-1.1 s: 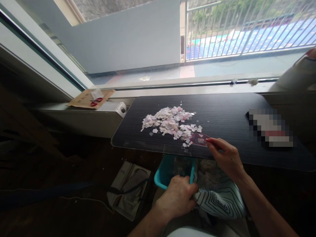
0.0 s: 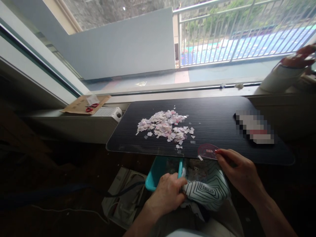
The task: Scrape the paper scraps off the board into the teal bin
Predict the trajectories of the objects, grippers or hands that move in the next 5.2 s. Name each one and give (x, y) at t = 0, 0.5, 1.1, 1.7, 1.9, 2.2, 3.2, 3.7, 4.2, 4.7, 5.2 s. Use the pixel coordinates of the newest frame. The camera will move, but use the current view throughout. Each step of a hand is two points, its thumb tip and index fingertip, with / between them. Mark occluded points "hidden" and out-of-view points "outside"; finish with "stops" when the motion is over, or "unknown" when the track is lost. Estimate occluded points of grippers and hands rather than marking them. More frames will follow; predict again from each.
pink transparent protractor: (208, 151) (208, 152) (208, 152) (208, 140) (207, 139) (207, 139) (207, 139) (207, 139) (207, 139) (207, 139) (203, 136)
right hand: (219, 157)/(215, 154) (219, 156)/(216, 154) (219, 155)/(216, 154) (217, 136)/(215, 135) (228, 125)/(224, 119) (239, 115)/(234, 109) (267, 141)/(258, 139) (258, 134)/(250, 131) (274, 144)/(264, 139) (226, 137)/(220, 129) (209, 139)/(203, 133)

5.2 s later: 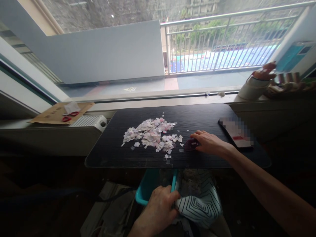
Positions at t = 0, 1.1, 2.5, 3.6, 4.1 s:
pink transparent protractor: (192, 144) (186, 150) (178, 150) (187, 157) (185, 158)
right hand: (198, 147)/(191, 141) (193, 153)/(192, 151) (186, 152)/(185, 150) (194, 157)/(192, 156) (194, 159)/(192, 159)

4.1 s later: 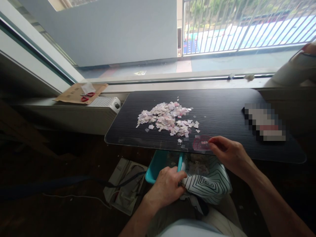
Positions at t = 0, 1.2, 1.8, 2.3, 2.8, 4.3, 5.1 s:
pink transparent protractor: (201, 143) (213, 142) (215, 141) (210, 147) (209, 129) (197, 134) (201, 145)
teal plastic bin: (164, 165) (178, 166) (189, 167) (189, 167) (187, 166) stops
pale green tray with black line pattern: (206, 178) (225, 189) (238, 198) (239, 199) (236, 196) stops
left hand: (181, 186)/(183, 183) (198, 197)/(196, 191) (211, 203)/(206, 195) (211, 202)/(206, 195) (209, 201)/(205, 193) stops
right hand: (211, 145)/(209, 145) (221, 148)/(221, 144) (223, 148)/(221, 145) (219, 149)/(218, 148) (218, 135)/(216, 134) (208, 137)/(205, 137) (210, 145)/(208, 145)

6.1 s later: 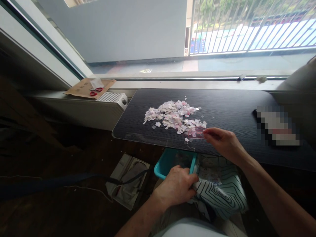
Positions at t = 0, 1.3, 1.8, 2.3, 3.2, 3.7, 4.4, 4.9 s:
pink transparent protractor: (196, 132) (203, 132) (209, 134) (214, 138) (219, 140) (228, 146) (203, 136) (199, 132)
teal plastic bin: (175, 163) (175, 163) (174, 163) (168, 166) (171, 171) (172, 173) (181, 168) (181, 167)
pale green tray with black line pattern: (220, 184) (220, 184) (219, 185) (213, 185) (216, 187) (220, 185) (228, 193) (229, 194)
left hand: (194, 190)/(194, 184) (194, 191)/(194, 184) (193, 190)/(193, 184) (185, 193)/(187, 191) (194, 200)/(192, 195) (200, 198)/(195, 194) (204, 205)/(199, 195) (204, 203)/(198, 194)
right hand: (206, 135)/(204, 134) (210, 134)/(208, 133) (217, 136)/(215, 135) (225, 140)/(223, 139) (230, 142)/(226, 141) (238, 149)/(234, 148) (214, 139)/(209, 138) (209, 138)/(204, 136)

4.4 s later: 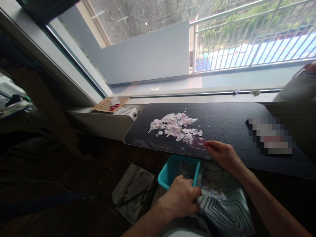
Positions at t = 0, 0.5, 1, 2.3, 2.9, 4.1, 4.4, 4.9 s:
pink transparent protractor: (198, 143) (192, 138) (187, 147) (213, 149) (216, 156) (213, 151) (215, 143) (213, 143)
teal plastic bin: (179, 172) (179, 171) (178, 171) (188, 172) (194, 175) (195, 173) (193, 172) (191, 172)
pale green tray with black line pattern: (223, 198) (223, 198) (222, 198) (233, 205) (245, 213) (244, 211) (240, 209) (238, 213)
left hand: (200, 209)/(195, 199) (198, 206)/(194, 197) (198, 206)/(194, 197) (207, 210)/(202, 199) (216, 218)/(210, 205) (216, 215)/(210, 202) (212, 212)/(207, 200) (212, 212)/(206, 200)
right hand: (207, 145)/(204, 145) (202, 144)/(199, 142) (199, 149)/(196, 149) (224, 157)/(222, 154) (227, 162)/(225, 159) (223, 154)/(221, 155) (226, 144)/(227, 137) (204, 158)/(202, 159)

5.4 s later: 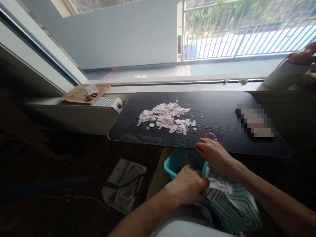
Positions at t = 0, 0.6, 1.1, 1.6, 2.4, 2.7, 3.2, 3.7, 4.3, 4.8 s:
pink transparent protractor: (211, 135) (211, 135) (213, 131) (193, 126) (190, 128) (190, 129) (193, 128) (193, 127) (195, 128) (195, 128)
teal plastic bin: (185, 163) (185, 163) (161, 161) (161, 162) (160, 166) (159, 166) (160, 166) (161, 166) (162, 167) (162, 172)
pale green tray with black line pattern: (231, 196) (231, 192) (201, 177) (200, 180) (196, 178) (195, 178) (196, 178) (197, 180) (197, 180) (200, 185)
left hand: (206, 199)/(201, 188) (205, 199)/(200, 188) (178, 183)/(178, 180) (179, 188)/(178, 182) (174, 195)/(174, 189) (184, 199)/(176, 190) (174, 182)/(178, 166) (175, 184)/(180, 168) (177, 183)/(179, 166) (183, 214)/(185, 190)
right hand: (197, 148)/(198, 153) (205, 138)/(201, 140) (214, 134)/(216, 125) (200, 128)/(199, 126) (197, 131)/(195, 129) (197, 131)/(195, 130) (200, 132)/(198, 131) (200, 127)/(201, 120) (212, 169)/(218, 169) (213, 176)/(214, 182)

